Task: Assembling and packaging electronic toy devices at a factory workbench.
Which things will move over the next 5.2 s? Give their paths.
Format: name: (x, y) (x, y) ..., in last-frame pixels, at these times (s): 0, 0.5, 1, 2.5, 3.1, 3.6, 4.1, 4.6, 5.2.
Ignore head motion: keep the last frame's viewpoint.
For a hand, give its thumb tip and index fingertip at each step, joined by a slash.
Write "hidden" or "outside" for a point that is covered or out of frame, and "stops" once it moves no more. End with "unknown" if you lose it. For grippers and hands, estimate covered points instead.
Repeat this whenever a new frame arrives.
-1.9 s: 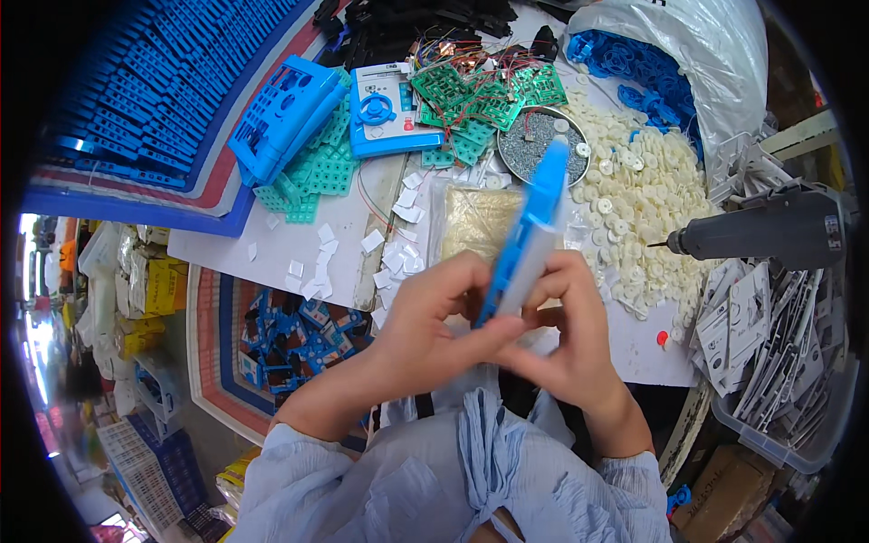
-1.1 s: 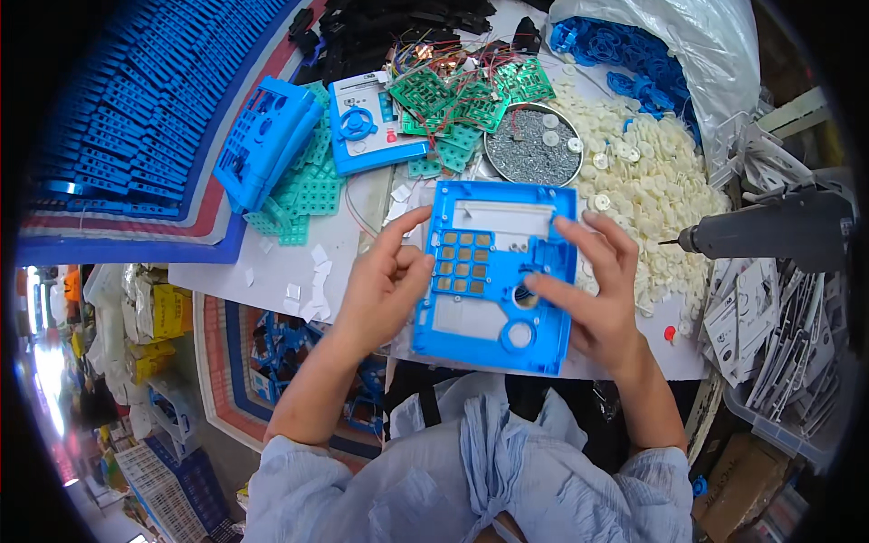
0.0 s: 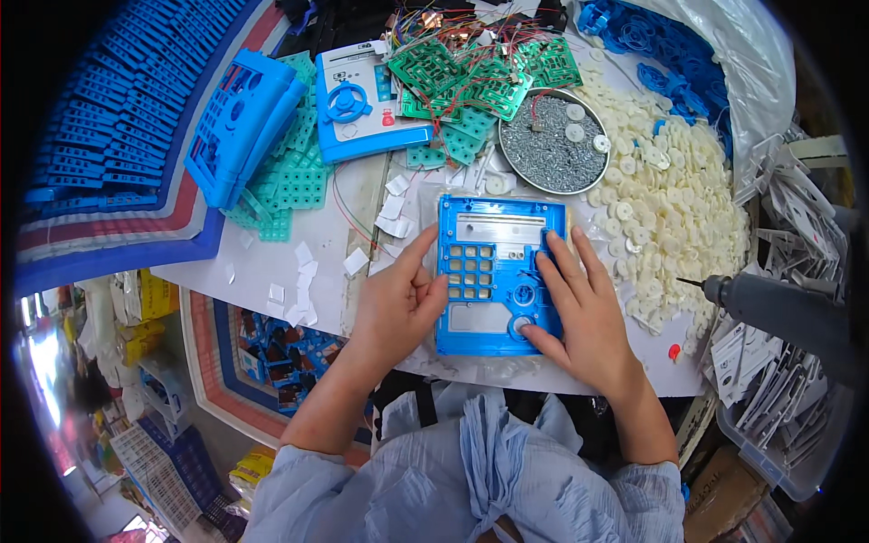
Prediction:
left hand: (443, 284)/(432, 227) (434, 342)/(397, 270) outside (493, 328)/(513, 300) (489, 323)/(522, 297) (494, 328)/(523, 298) (493, 330)/(523, 297) (495, 328)/(526, 299) (568, 147)/(559, 143)
right hand: (530, 328)/(547, 259) (572, 351)/(595, 288) (668, 365)/(654, 341) (536, 296)/(543, 294) (692, 330)/(698, 322) (760, 318)/(773, 303) (760, 327)/(763, 319) (790, 369)/(809, 308) (756, 327)/(761, 242)

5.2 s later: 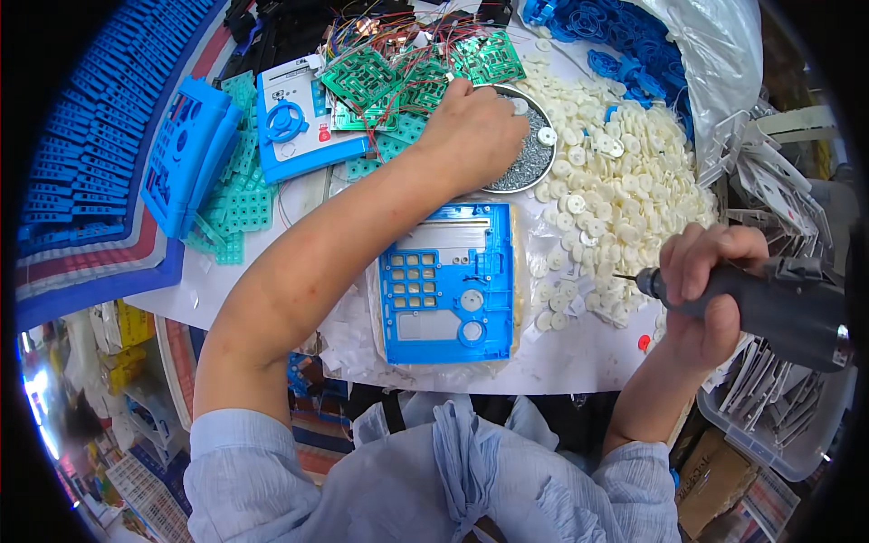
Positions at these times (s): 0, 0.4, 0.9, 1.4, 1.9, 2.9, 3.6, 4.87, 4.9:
gray electric screwdriver: (758, 307) (759, 310) (738, 288) (715, 433) (670, 459) (621, 362) (674, 355) (781, 306) (781, 306)
left hand: (512, 142)/(502, 139) (516, 150)/(501, 147) (492, 132)/(482, 132) (495, 351)/(491, 347) (473, 362)/(489, 353) (460, 368)/(469, 313) (455, 366)/(466, 321) (371, 356)/(360, 351) (377, 357)/(365, 348)
right hand: (719, 321)/(722, 225) (696, 305)/(691, 211) (663, 276)/(663, 197) (672, 465)/(678, 390) (605, 507)/(620, 452) (525, 377)/(539, 311) (591, 384)/(610, 287) (403, 369)/(380, 347) (399, 373)/(379, 356)

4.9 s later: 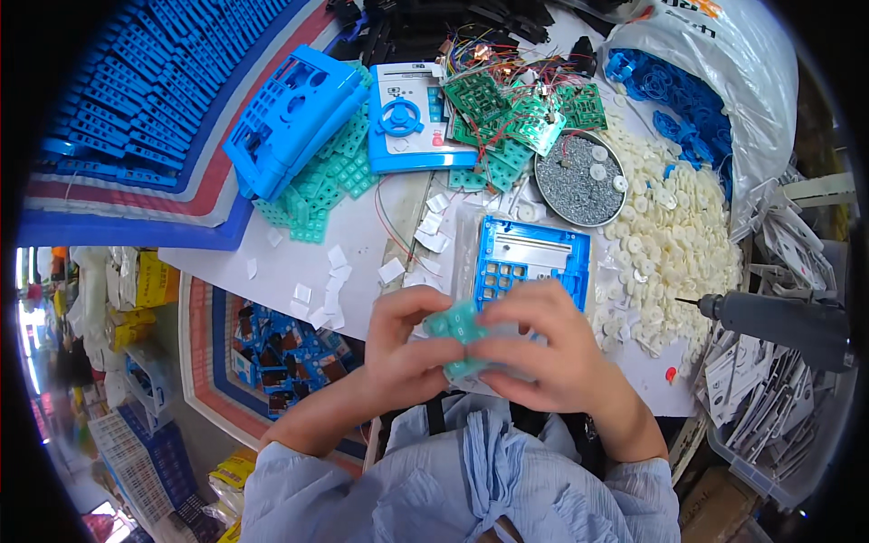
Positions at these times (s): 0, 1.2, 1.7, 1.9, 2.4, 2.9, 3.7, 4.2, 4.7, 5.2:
green rubber keypad: (459, 339) (503, 288) stops
brown-backed circuit board with wires: hidden hidden (480, 103) (490, 82) (494, 245) (432, 242) (443, 273) (463, 291) (447, 280) (434, 286)
left hand: (464, 352)/(469, 338) (463, 327)/(480, 308) (465, 94)/(448, 78) (481, 69)/(475, 52) (474, 265)/(468, 219) (419, 247)/(425, 214) (430, 274)/(434, 242) (447, 293)/(455, 255) (436, 279)/(442, 246) (424, 286)/(454, 250)
right hand: (494, 365)/(489, 344) (535, 286)/(537, 267) (549, 329)/(552, 316) (559, 311)/(561, 292) (519, 247)/(493, 226) (542, 265)/(534, 263) (503, 291)/(500, 283) (509, 265)/(498, 268) (550, 289)/(542, 282) (506, 283)/(495, 288)

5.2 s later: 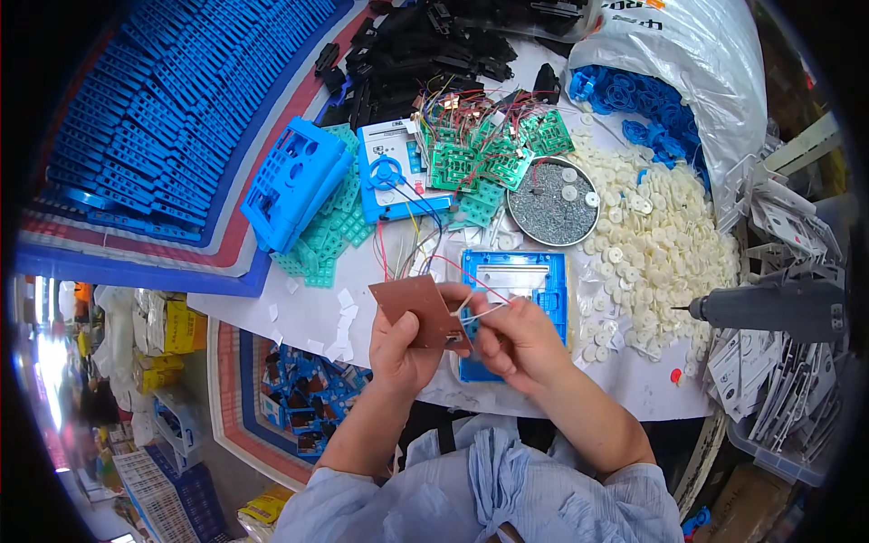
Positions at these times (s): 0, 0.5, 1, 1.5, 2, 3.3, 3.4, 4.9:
green rubber keypad: (471, 322) (471, 322) (471, 322) (471, 322) (471, 322) (490, 309) (490, 310) hidden
brown-backed circuit board with wires: (417, 314) (402, 344) (507, 436) (501, 320) (518, 354) (544, 352) (541, 346) (494, 312)
left hand: (404, 313)/(431, 282) (399, 355)/(409, 319) (495, 447)/(502, 428) (478, 419)/(473, 349) (488, 439)/(501, 388) (490, 398)/(499, 320) (484, 390)/(492, 315) (474, 378)/(479, 339)
right hand: (482, 305)/(474, 311) (598, 434)/(603, 360) (538, 458)/(534, 418) (510, 309)/(509, 297) (531, 342)/(528, 323) (558, 344)/(553, 323) (553, 338)/(548, 318) (488, 387)/(494, 320)

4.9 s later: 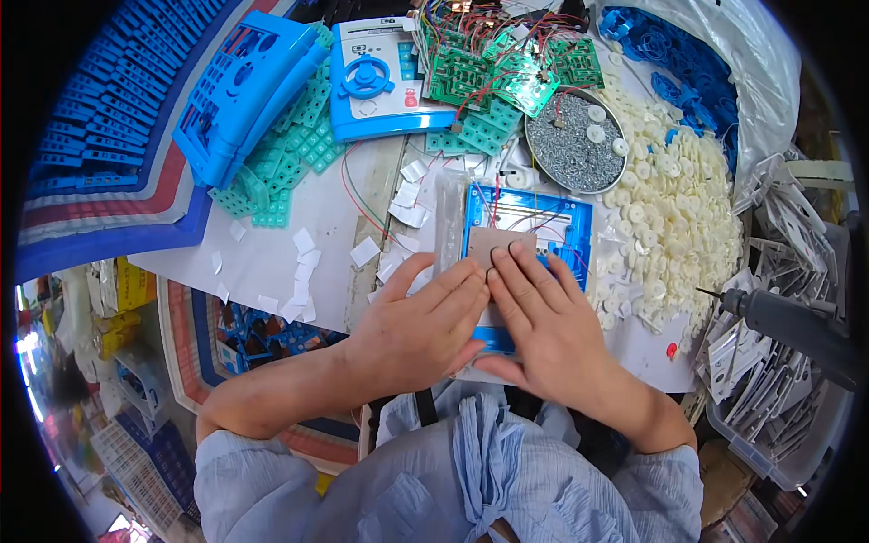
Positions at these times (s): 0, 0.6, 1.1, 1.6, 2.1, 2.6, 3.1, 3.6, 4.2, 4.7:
gray electric screwdriver: (797, 326) (797, 326) (797, 326) (797, 326) (797, 326) (710, 381) (670, 375) (647, 366) (666, 385) (664, 387)
left hand: (469, 344)/(479, 297) (565, 146)/(561, 144) (588, 131)/(569, 121) (496, 265)/(495, 257) (481, 315)/(481, 311) (478, 312)/(484, 308) (478, 314)/(484, 309) (479, 312)/(478, 311) (476, 308)/(481, 303) (478, 308)/(482, 304)
right hand: (488, 357)/(501, 276) (481, 362)/(500, 278) (480, 359)/(498, 280) (491, 348)/(502, 275) (811, 412)/(835, 398) (634, 413)/(639, 339) (571, 398)/(581, 351) (521, 372)/(546, 327) (558, 395)/(573, 346) (558, 398)/(569, 350)

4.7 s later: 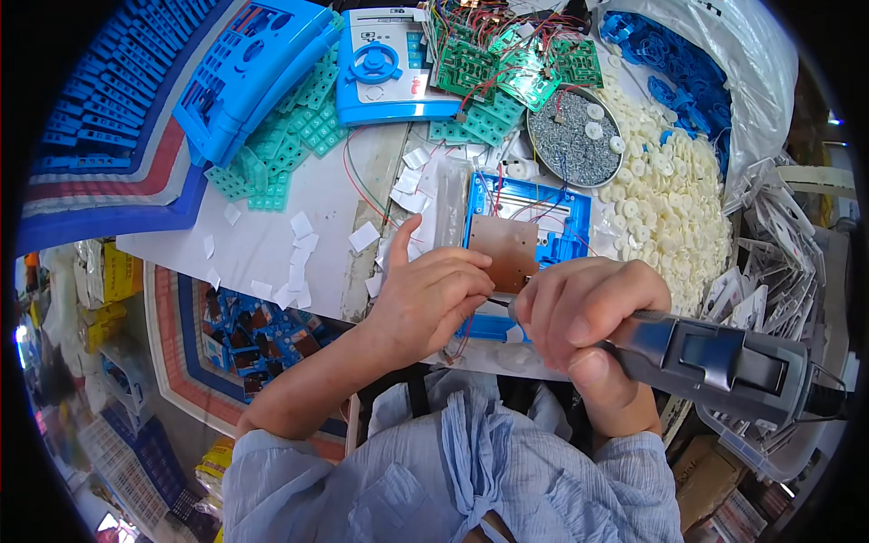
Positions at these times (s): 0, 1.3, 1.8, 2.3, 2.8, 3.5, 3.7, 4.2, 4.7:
gray electric screwdriver: (679, 357) (674, 345) (635, 360) (713, 391) (738, 318) (671, 282) (711, 276) (708, 314) (641, 255)
left hand: (476, 296)/(481, 292) (478, 297)/(476, 293) (479, 305)/(475, 293) (508, 328)/(513, 322) (565, 115)/(562, 110) (566, 109)/(562, 100) (530, 191)/(532, 183) (483, 281)/(488, 262) (474, 294)/(471, 276)
right hand: (574, 374)/(583, 327) (538, 342)/(567, 305) (501, 331)/(530, 322) (645, 443)/(656, 388) (693, 335)/(693, 285) (549, 260)/(578, 245) (598, 271)/(617, 244) (589, 339)/(602, 277) (481, 242)/(515, 227)

